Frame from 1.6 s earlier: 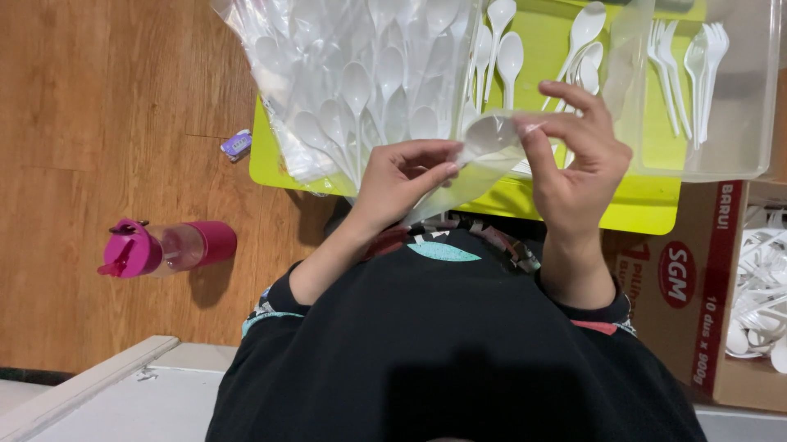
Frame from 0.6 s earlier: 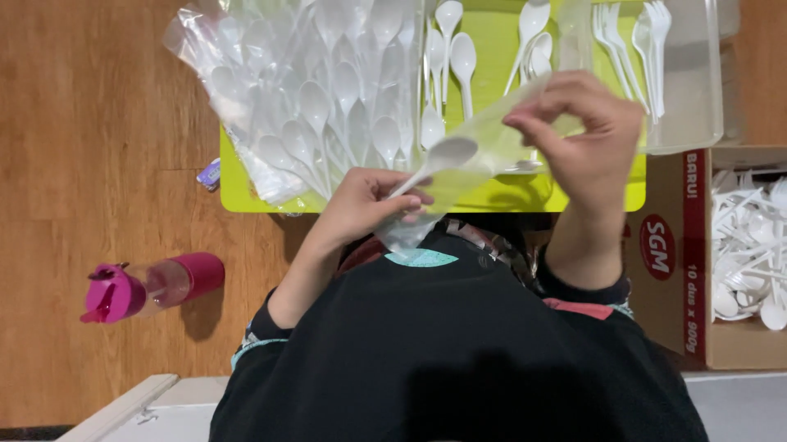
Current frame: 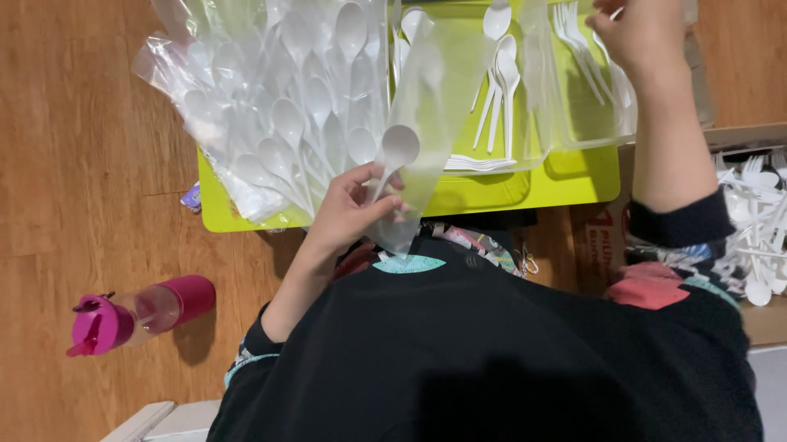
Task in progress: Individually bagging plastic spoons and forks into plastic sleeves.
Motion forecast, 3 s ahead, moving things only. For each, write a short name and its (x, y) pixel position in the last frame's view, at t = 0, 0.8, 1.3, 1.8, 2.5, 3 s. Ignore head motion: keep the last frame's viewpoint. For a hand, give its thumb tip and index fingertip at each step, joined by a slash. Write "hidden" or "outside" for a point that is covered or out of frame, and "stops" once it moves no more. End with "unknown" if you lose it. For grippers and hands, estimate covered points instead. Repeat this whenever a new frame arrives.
clear plastic sleeve: (412, 141) (422, 136) (429, 138) (397, 140) (369, 146) (366, 157)
white plastic fork: (580, 52) outside (501, 91) (443, 127) (420, 148) (416, 162)
left hand: (400, 196)/(399, 188) (384, 189)/(393, 178) (397, 200)/(402, 189) (393, 194)/(398, 180) (387, 190)/(392, 165) (401, 189)/(388, 189)
right hand: (586, 15)/(600, 13) outside (513, 64)/(513, 39) (475, 53)/(483, 55) (432, 89)/(457, 69) (434, 129)/(435, 80)

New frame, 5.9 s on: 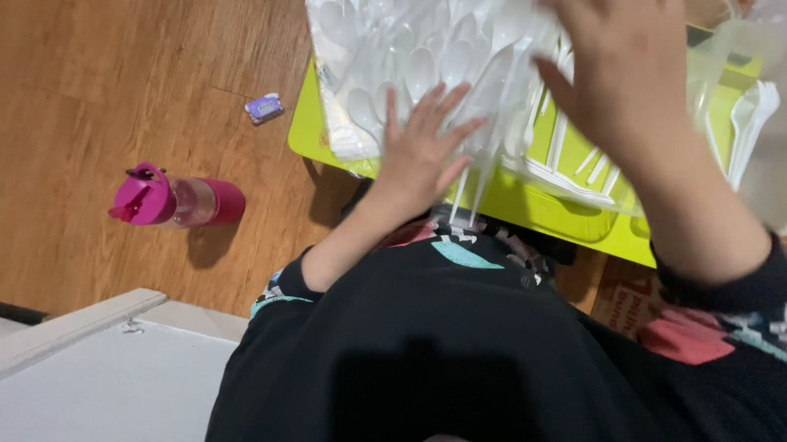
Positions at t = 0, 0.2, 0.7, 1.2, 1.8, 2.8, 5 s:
clear plastic sleeve: (489, 129) (474, 148) stops
white plastic fork: (491, 153) (477, 186) stops
clear plastic sleeve: hidden hidden hidden (401, 196) (401, 122) (493, 123) (478, 177)
left hand: (466, 153)/(482, 118) (381, 132)/(383, 120) (337, 144)/(335, 143) (378, 202)/(376, 201) (299, 89)/(303, 87) (474, 138)/(466, 137) (497, 166)/(506, 142)
right hand: (543, 78)/(531, 25) (522, 140)/(517, 122) (469, 188)/(464, 181) (420, 219)/(423, 162) (504, 176)/(515, 166) (624, 57)/(628, 40) (740, 32)/(723, 48)

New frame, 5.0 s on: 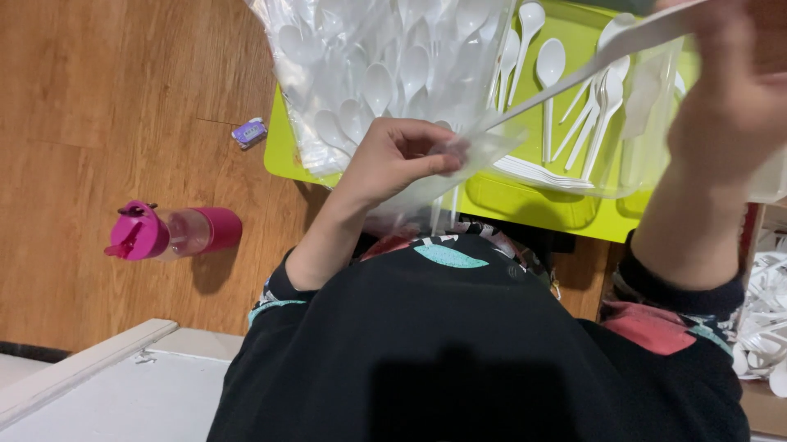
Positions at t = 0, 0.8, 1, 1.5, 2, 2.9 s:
clear plastic sleeve: (443, 178) (469, 139) (456, 132) (458, 124) (475, 111) (520, 136)
white plastic spoon: (588, 70) (480, 102) (466, 114) (441, 131) (446, 141) (466, 158)
white plastic fork: (690, 112) (690, 112) (690, 112) (690, 112) (690, 112) (748, 95)
left hand: (459, 165)/(466, 140) (438, 163)/(446, 130) (442, 155)/(451, 137) (435, 143)/(445, 141) (439, 153)/(447, 143) (466, 172)/(475, 154)
right hand: outside/(664, 17) (526, 47)/(539, 50) (506, 52)/(517, 58) (494, 81)/(507, 80) (680, 32)/(697, 15) (768, 70)/(769, 42)

